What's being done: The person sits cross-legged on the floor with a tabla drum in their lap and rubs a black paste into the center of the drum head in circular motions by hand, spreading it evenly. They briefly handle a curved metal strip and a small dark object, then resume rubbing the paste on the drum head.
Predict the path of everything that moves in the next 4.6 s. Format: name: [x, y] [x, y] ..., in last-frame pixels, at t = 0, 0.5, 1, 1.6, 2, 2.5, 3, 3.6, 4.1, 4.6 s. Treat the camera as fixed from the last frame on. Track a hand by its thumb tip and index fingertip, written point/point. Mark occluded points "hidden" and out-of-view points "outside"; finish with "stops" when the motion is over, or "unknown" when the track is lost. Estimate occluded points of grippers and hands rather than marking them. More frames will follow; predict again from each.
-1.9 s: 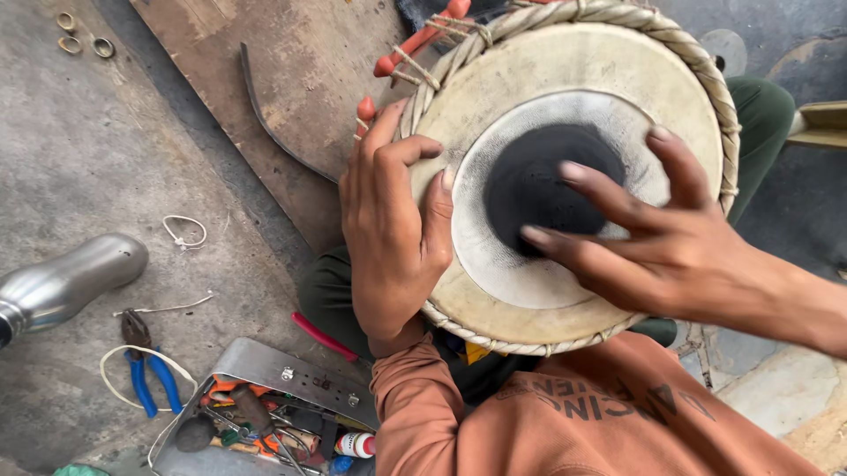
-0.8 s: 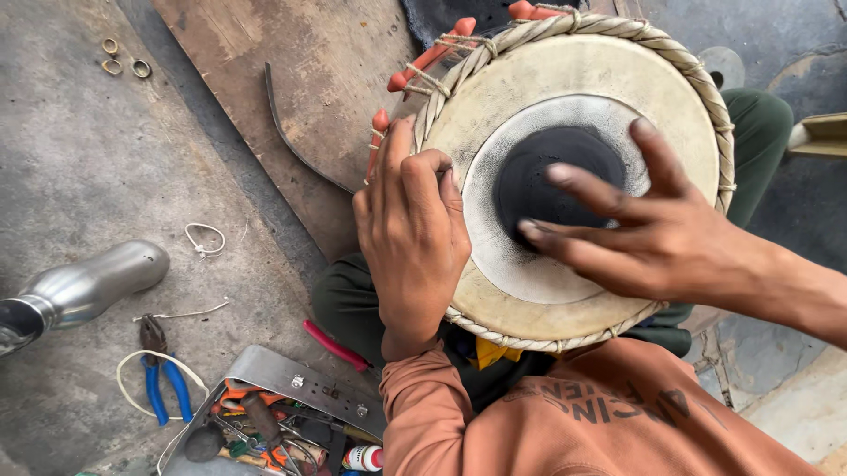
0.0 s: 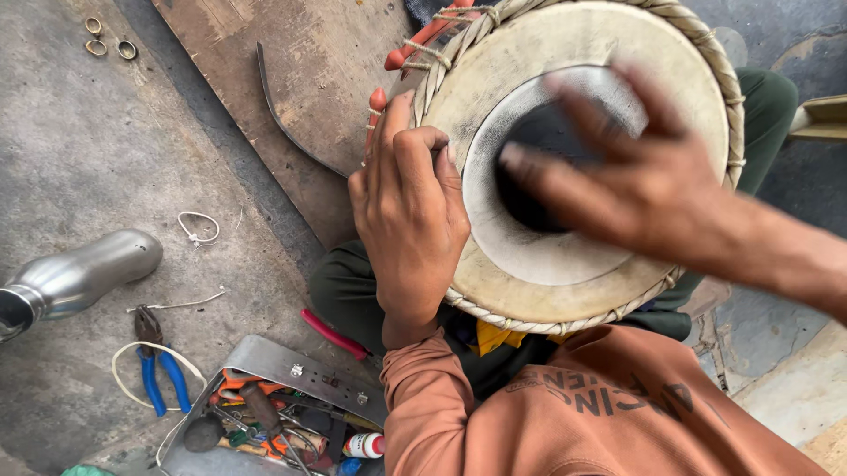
tabla drum with black center: [572, 161] [570, 161] [565, 154] [557, 159] [547, 161] [575, 144] [598, 145] [582, 134] [580, 135] [587, 135]
left hand: [443, 149]/[432, 137] [441, 147]/[429, 138] [441, 146]/[429, 137] [436, 153]/[421, 144] [384, 185]/[367, 171] [463, 144]/[432, 113] [473, 144]/[457, 127] [482, 148]/[467, 134] [477, 148]/[464, 132] [474, 143]/[461, 126]
right hand: [574, 185]/[533, 159] [579, 213]/[538, 202] [596, 194]/[573, 167] [588, 160]/[563, 123] [657, 166]/[680, 116] [620, 221]/[568, 200] [615, 190]/[584, 167] [611, 174]/[590, 139] [590, 177]/[561, 158] [589, 223]/[559, 206]

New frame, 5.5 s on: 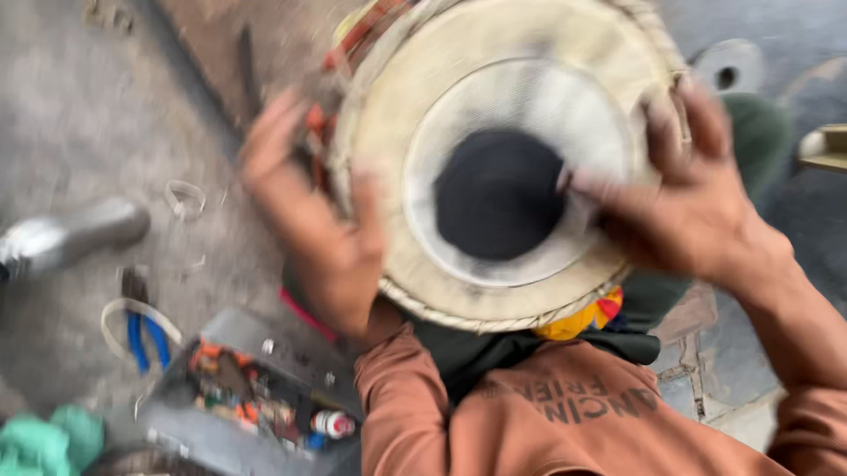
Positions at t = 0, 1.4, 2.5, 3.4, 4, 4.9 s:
tabla drum with black center: [510, 159] [477, 169] [494, 177] [486, 169] [477, 171] [473, 157]
left hand: [355, 166]/[296, 133] [399, 170]/[374, 155] [401, 173]/[384, 156] [395, 171]/[376, 157] [386, 178]/[365, 159] [387, 178]/[348, 134]
right hand: [591, 215]/[572, 176] [556, 194]/[538, 167] [552, 193]/[534, 181] [524, 245]/[503, 228] [554, 197]/[546, 163] [530, 250]/[499, 234]

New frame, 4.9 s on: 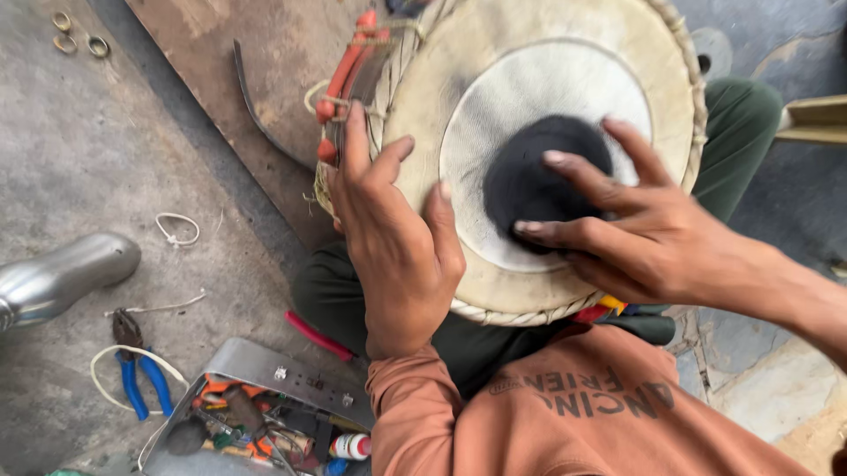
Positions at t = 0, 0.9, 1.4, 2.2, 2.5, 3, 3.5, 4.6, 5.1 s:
tabla drum with black center: [527, 152] [521, 146] [527, 147] [526, 153] [528, 150] [532, 154] [529, 152] [471, 115] [469, 115]
left hand: [432, 182]/[395, 140] [435, 190]/[431, 164] [433, 191]/[428, 169] [433, 190]/[428, 167] [434, 195]/[432, 169] [435, 192]/[430, 172] [424, 203]/[415, 180] [388, 179]/[363, 156] [388, 177]/[365, 173]
right hand: [572, 242]/[541, 230] [578, 227]/[528, 214] [570, 242]/[549, 223] [561, 241]/[543, 236] [555, 204]/[533, 181] [564, 248]/[548, 230] [608, 179]/[612, 157] [528, 159]/[479, 144] [550, 177]/[520, 148]

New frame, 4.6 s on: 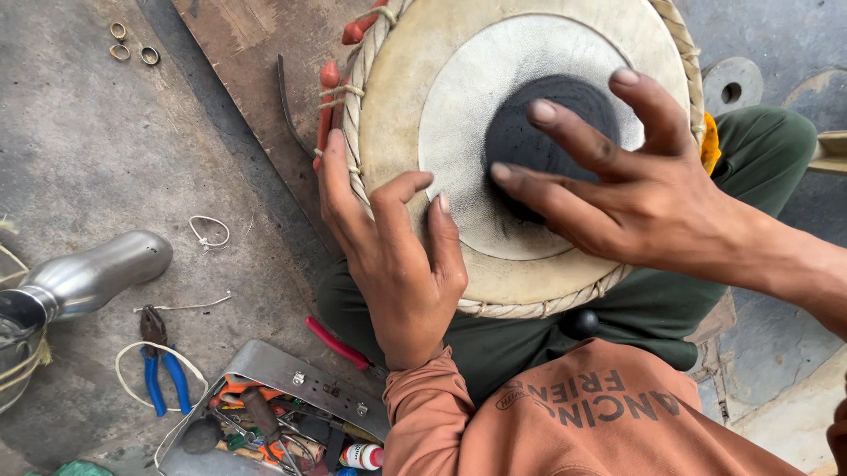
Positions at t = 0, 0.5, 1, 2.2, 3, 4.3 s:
tabla drum with black center: [519, 143] [517, 139] [520, 139] [517, 93] [569, 87] [623, 156]
yellow patterned cloth: [709, 143] [709, 143] hidden [630, 268] [671, 375] [671, 375]
left hand: [433, 199]/[412, 177] [434, 198]/[413, 193] [435, 198]/[415, 192] [590, 272]/[591, 247] [370, 160]/[337, 165] [386, 326]/[382, 285]
right hand: [568, 185]/[522, 169] [591, 205]/[564, 176] [598, 161]/[568, 131] [718, 313]/[728, 308] [796, 15]/outside [835, 174]/outside

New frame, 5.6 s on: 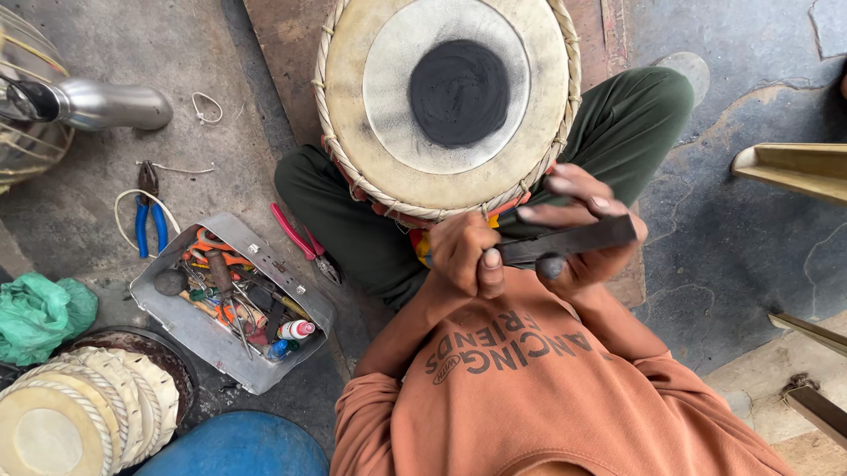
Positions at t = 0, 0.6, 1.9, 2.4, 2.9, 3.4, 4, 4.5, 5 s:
curved metal strip: [562, 242] hidden [430, 151] [531, 207] [503, 109] [476, 32] [470, 101] [471, 50] [470, 84]
left hand: [486, 244]/[485, 237] [521, 245]/[520, 236] [364, 190]/[370, 198] [450, 196]/[471, 204] [456, 146]/[444, 121] [388, 65]/[383, 55] [388, 138]/[403, 112] [392, 98]/[409, 67] [401, 123]/[418, 90]
right hand: [521, 263]/[580, 212] [561, 243]/[560, 227] unknown

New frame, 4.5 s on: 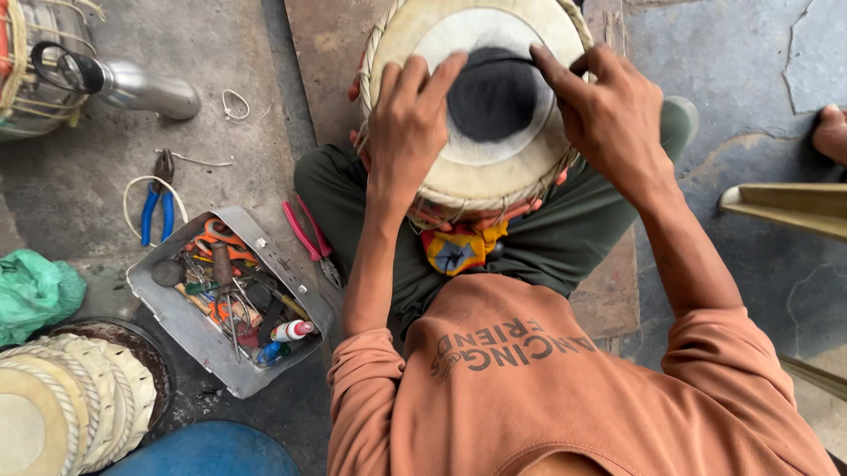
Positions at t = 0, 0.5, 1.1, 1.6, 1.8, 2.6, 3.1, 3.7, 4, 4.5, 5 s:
curved metal strip: [506, 58] [501, 81] [510, 82] [503, 81] [506, 134] [590, 60] [578, 80] [620, 87] [632, 88] [634, 86] [643, 84]
left hand: [434, 89]/[456, 60] [439, 113]/[460, 83] [445, 102]/[470, 76] [447, 105]/[466, 81] [449, 137]/[468, 113] [527, 149]/[522, 157] [559, 159]/[546, 166] [580, 169]/[567, 172] [585, 168]/[574, 169] [588, 166]/[578, 167] [592, 173]/[580, 175]
right hand: [566, 91]/[537, 59] [561, 123]/[527, 81] [569, 111]/[539, 70] [563, 120]/[531, 79] [573, 153]/[536, 116] [599, 164]/[597, 152] [571, 173]/[572, 169] [595, 162]/[597, 160] [601, 152]/[602, 150] [605, 146]/[595, 135] [623, 126]/[619, 129]

